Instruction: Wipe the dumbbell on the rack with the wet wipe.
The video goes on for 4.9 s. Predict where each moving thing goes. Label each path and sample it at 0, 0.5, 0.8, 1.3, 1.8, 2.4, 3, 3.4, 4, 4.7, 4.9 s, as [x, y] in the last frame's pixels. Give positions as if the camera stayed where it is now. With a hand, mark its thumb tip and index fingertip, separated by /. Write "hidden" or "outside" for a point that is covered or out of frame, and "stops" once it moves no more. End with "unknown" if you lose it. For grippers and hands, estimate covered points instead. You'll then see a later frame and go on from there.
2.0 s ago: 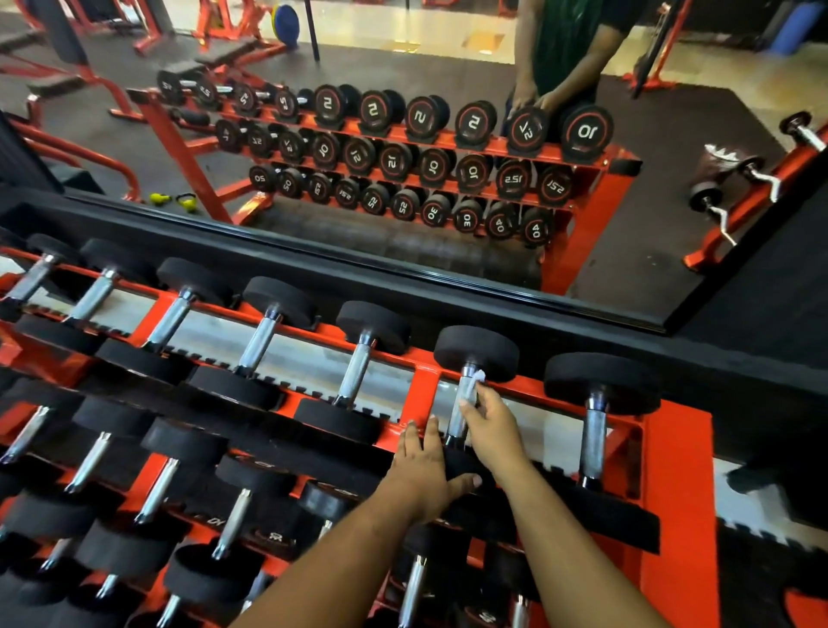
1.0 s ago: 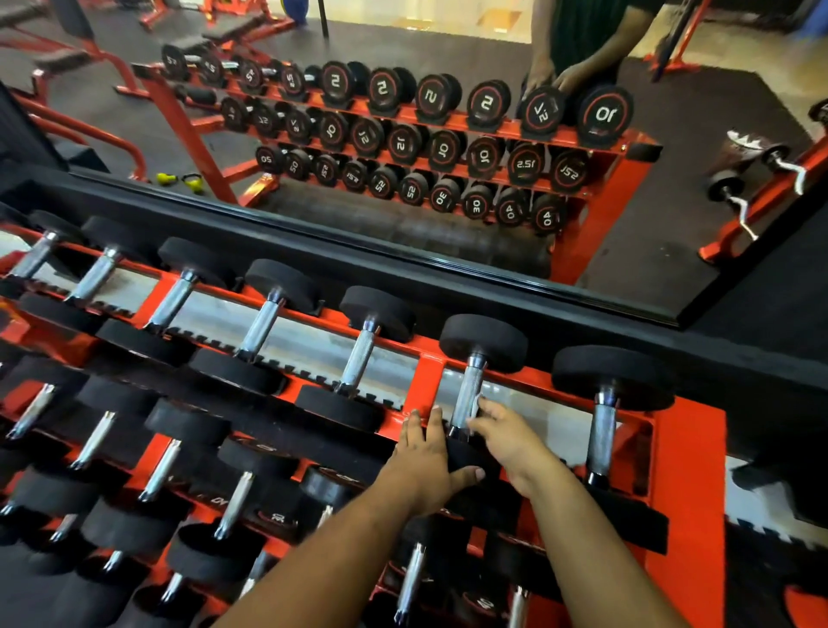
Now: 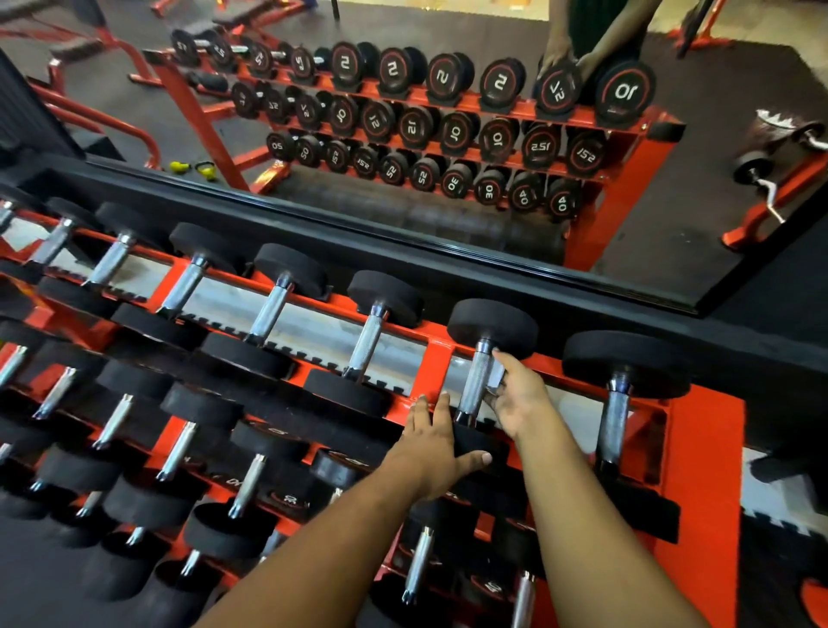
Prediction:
white wet wipe: [495, 373] [469, 370] [478, 379] [473, 393] [495, 401] [471, 357] [467, 396] [464, 400] [468, 373] [475, 364] [470, 400]
left hand: [488, 453]/[441, 388] [489, 453]/[441, 388] [488, 452]/[440, 387] [489, 453]/[440, 389] [489, 453]/[440, 388] [489, 453]/[440, 386] [488, 453]/[441, 388] [488, 453]/[441, 387] [489, 453]/[439, 388] [489, 451]/[467, 387] [489, 450]/[466, 387]
right hand: [489, 354]/[482, 357] [464, 348]/[465, 360] [469, 356]/[469, 363] [466, 377]/[463, 382] [496, 408]/[487, 399] [492, 386]/[465, 355] [500, 419]/[455, 400] [501, 418]/[459, 389] [496, 407]/[456, 372] [501, 403]/[465, 360] [505, 426]/[466, 396]

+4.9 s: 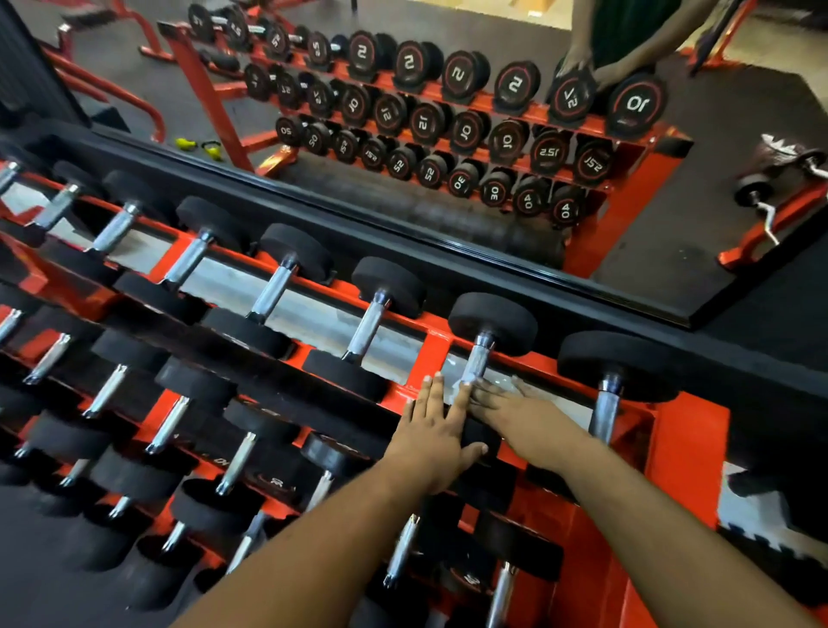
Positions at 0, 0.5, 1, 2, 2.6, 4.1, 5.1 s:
white wet wipe: [466, 390] [479, 369] [472, 353] [470, 400] [623, 512] hidden [600, 391]
left hand: [481, 439]/[463, 377] [481, 439]/[465, 375] [482, 439]/[465, 375] [480, 461]/[450, 394] [520, 594]/[480, 498] [662, 497]/[575, 432] [661, 505]/[575, 435]
right hand: [498, 417]/[461, 386] [472, 377]/[482, 345] [480, 350]/[472, 350] [483, 418]/[469, 412] [629, 516]/[619, 498] unknown

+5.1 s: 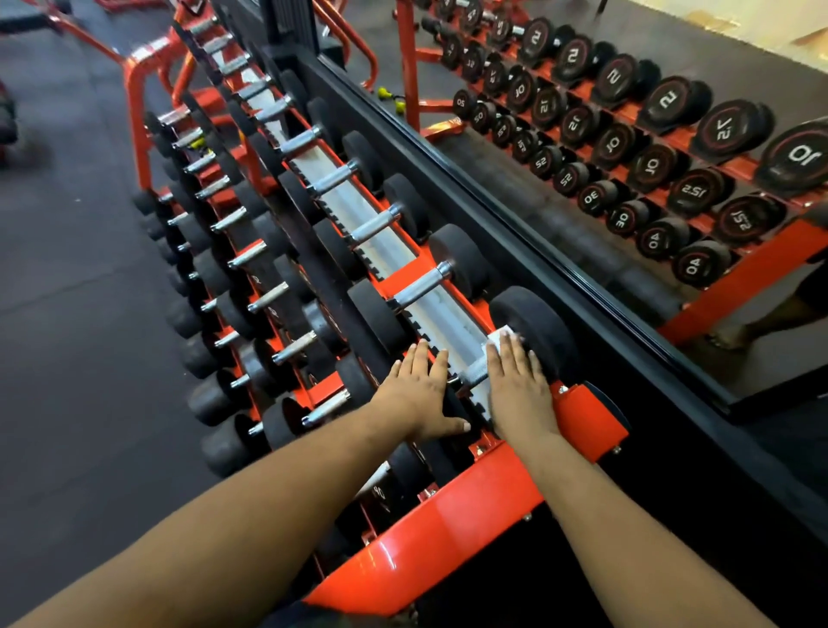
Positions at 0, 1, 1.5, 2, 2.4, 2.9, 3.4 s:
white wet wipe: [499, 339] hidden hidden [493, 350] [486, 363] [493, 361] [502, 357]

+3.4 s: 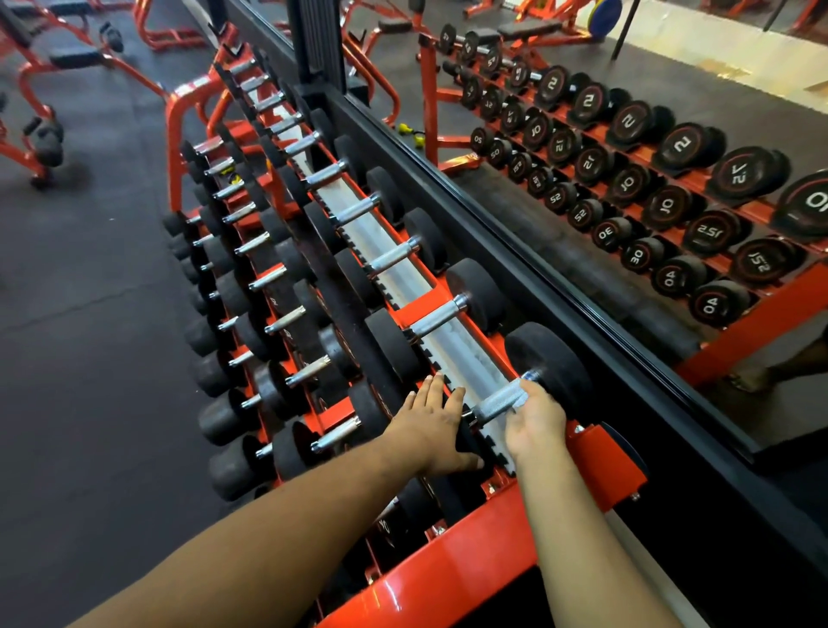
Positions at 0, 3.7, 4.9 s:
white wet wipe: [517, 394] [492, 421] [513, 382]
right hand: [517, 382]/[515, 380] [472, 429]/[467, 421] [524, 433]/[515, 381]

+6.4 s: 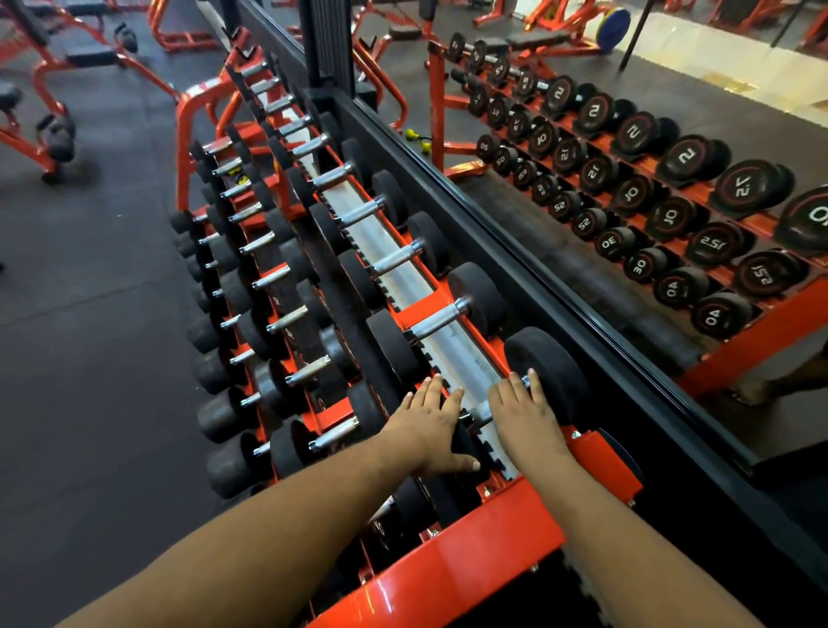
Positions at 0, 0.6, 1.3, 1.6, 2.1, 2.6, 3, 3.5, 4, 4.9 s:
white wet wipe: hidden [506, 391] [476, 461] [350, 505] [286, 549] [327, 532] [364, 529] [362, 532] [374, 520] [372, 513]
left hand: [477, 460]/[459, 380] [477, 461]/[460, 381] [450, 459]/[443, 399] [337, 486]/[333, 497] [287, 526]/[274, 529] [320, 531]/[310, 533] [330, 529]/[336, 489] [336, 558]/[318, 491] [326, 566]/[322, 493] [323, 568]/[324, 491]
right hand: [508, 412]/[502, 391] [519, 437]/[501, 398] [485, 469]/[489, 451] [354, 507]/[354, 499] [287, 546]/[287, 530] [331, 525]/[327, 524] [367, 525]/[371, 521] [365, 529]/[362, 519] [377, 513]/[375, 507] [371, 493]/[374, 495]

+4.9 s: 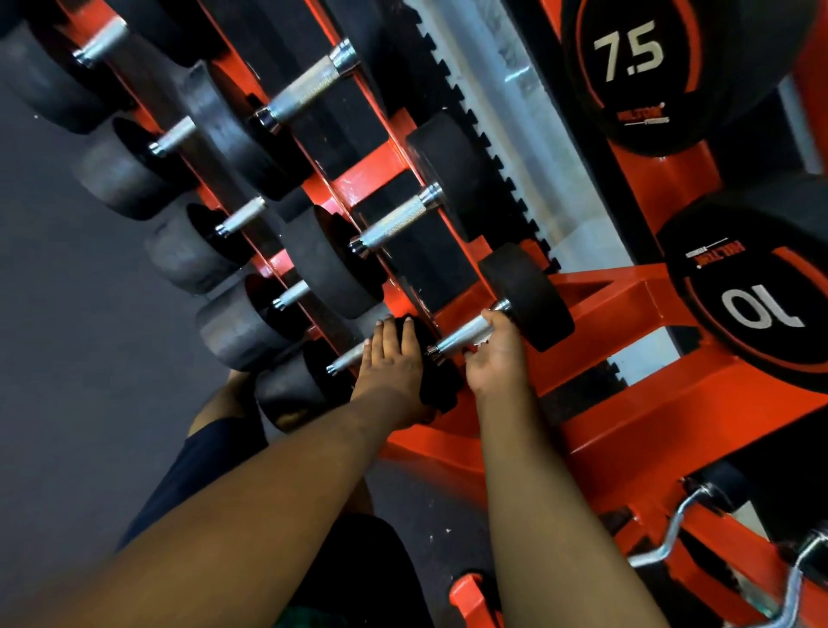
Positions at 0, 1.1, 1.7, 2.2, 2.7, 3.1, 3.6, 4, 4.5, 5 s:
white wet wipe: [481, 337] [453, 355] [462, 328] [462, 323] hidden hidden hidden hidden [417, 294] [367, 233]
left hand: [439, 413]/[401, 314] [443, 407]/[402, 313] [440, 409]/[403, 313] [439, 413]/[404, 313] [440, 409]/[412, 313] [438, 413]/[420, 316] [429, 411]/[422, 320] [424, 413]/[425, 318] [366, 321]/[354, 243] [368, 303]/[330, 193]
right hand: [476, 311]/[475, 311] [458, 357]/[453, 337] [454, 366]/[444, 340] [478, 361]/[456, 319] [466, 355]/[465, 338] [470, 351]/[468, 319] [488, 344]/[488, 319] [447, 365]/[443, 349] [426, 315]/[418, 277] [381, 268]/[361, 233]

